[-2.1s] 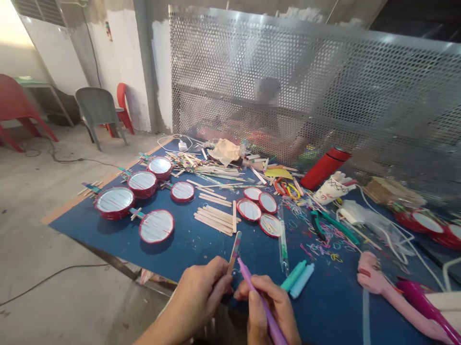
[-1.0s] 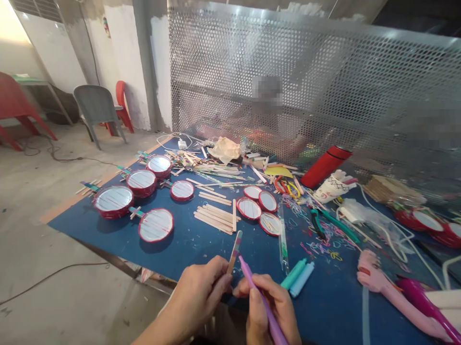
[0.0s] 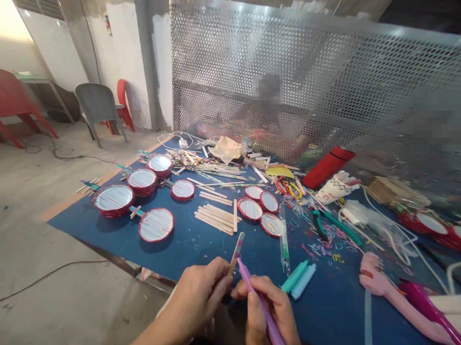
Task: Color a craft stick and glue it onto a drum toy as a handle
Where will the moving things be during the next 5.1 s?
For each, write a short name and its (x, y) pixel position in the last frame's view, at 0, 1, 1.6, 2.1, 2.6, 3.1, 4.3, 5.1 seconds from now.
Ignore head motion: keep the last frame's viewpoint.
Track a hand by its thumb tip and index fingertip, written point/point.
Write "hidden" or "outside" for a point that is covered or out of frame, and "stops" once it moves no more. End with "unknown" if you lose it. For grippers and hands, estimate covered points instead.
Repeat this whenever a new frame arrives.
partly colored wooden craft stick: (236, 256) (235, 255) (233, 255) (233, 254) (233, 254) (233, 254) (226, 250) (235, 254)
purple marker: (261, 305) (257, 306) (259, 305) (260, 304) (260, 304) (259, 304) (320, 307) (327, 314)
left hand: (227, 274)/(225, 288) (228, 274)/(227, 287) (227, 274)/(228, 285) (228, 272)/(229, 282) (227, 274)/(229, 283) (227, 273)/(227, 285) (225, 265)/(224, 278) (229, 272)/(230, 285)
right hand: (252, 290)/(252, 281) (251, 291)/(249, 283) (253, 291)/(251, 283) (252, 289)/(250, 283) (255, 291)/(253, 284) (254, 291)/(255, 283) (315, 303)/(312, 283) (302, 299)/(311, 282)

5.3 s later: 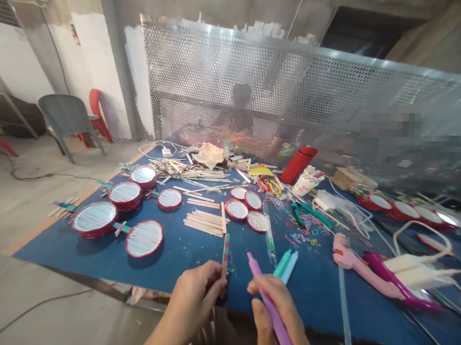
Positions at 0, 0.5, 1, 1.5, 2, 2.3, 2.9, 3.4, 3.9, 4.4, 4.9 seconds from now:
purple marker: (268, 299) (259, 299) (260, 298) (258, 300) (256, 301) (255, 302) (259, 306) (261, 307) (257, 306) (253, 299) (254, 300)
right hand: (258, 296)/(258, 281) (249, 289)/(247, 280) (251, 286)/(247, 279) (249, 289)/(247, 282) (248, 287)/(246, 280) (247, 290)/(245, 282) stops

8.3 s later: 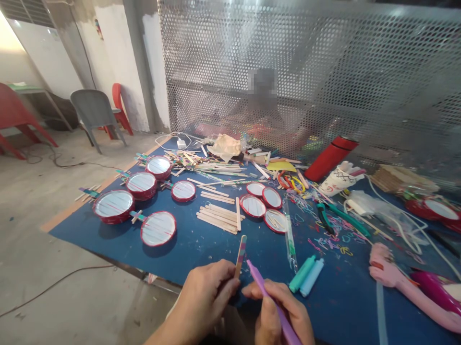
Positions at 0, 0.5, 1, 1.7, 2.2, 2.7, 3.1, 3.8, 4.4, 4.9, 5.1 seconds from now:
partly colored wooden craft stick: (240, 260) (240, 260) (239, 259) (239, 257) (240, 258) (240, 259) (239, 258) (239, 258) (234, 255) (227, 249) (228, 248)
left hand: (233, 278)/(238, 286) (232, 278)/(237, 287) (232, 276)/(238, 285) (233, 276)/(239, 285) (233, 276)/(238, 286) (233, 276)/(238, 286) (233, 277)/(237, 286) (235, 276)/(239, 286) (233, 273)/(235, 283) (235, 269)/(232, 270) (236, 274)/(232, 272)
right hand: (264, 297)/(261, 286) (262, 299)/(260, 288) (266, 298)/(263, 286) (263, 297)/(261, 286) (260, 297)/(259, 286) (258, 301)/(258, 289) (260, 301)/(260, 289) (259, 302)/(262, 289) (261, 301)/(262, 290) (263, 289)/(260, 282) (257, 287)/(254, 279)

